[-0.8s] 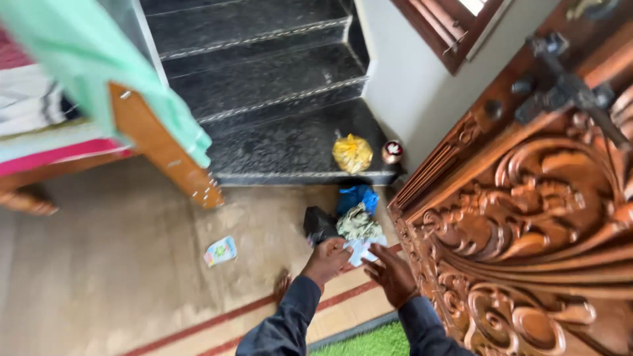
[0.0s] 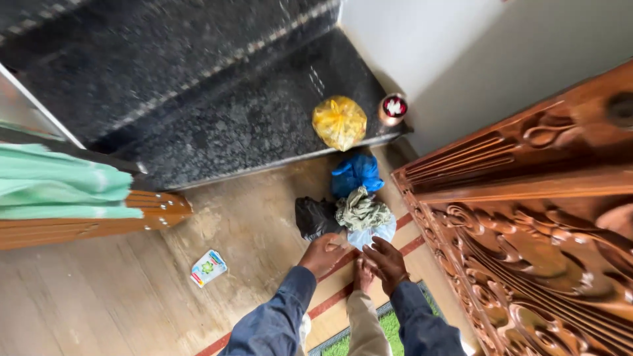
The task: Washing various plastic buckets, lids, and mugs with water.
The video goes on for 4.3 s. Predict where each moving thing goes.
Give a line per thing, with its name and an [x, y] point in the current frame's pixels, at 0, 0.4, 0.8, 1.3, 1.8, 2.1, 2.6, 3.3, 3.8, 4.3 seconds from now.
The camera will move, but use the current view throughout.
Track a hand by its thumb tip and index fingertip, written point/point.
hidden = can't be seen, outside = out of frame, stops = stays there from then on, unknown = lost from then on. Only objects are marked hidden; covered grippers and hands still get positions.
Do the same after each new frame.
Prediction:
crumpled green cloth: [362, 211] [362, 211] [345, 201] [332, 208] [314, 238] [297, 242] [291, 254] [278, 271] [286, 276] [292, 241]
knotted yellow plastic bag: [339, 123] [339, 123] [339, 123] [339, 123] [339, 123] [339, 123] [339, 123] [280, 235] [263, 273] [275, 227]
left hand: [345, 248]/[339, 238] [342, 235]/[330, 222] [350, 228]/[324, 203] [355, 235]/[347, 215] [321, 256]/[318, 243] [308, 243]/[305, 230] [296, 252]/[293, 237] [313, 245]/[313, 204] [312, 224]/[313, 208] [298, 212]/[292, 196]
right hand: [367, 249]/[373, 240] [355, 237]/[373, 218] [358, 229]/[376, 209] [356, 215]/[348, 216] [356, 244]/[361, 232] [351, 233]/[362, 205] [352, 189]/[351, 152] [332, 203]/[332, 196] [313, 213]/[311, 211] [350, 234]/[348, 234]

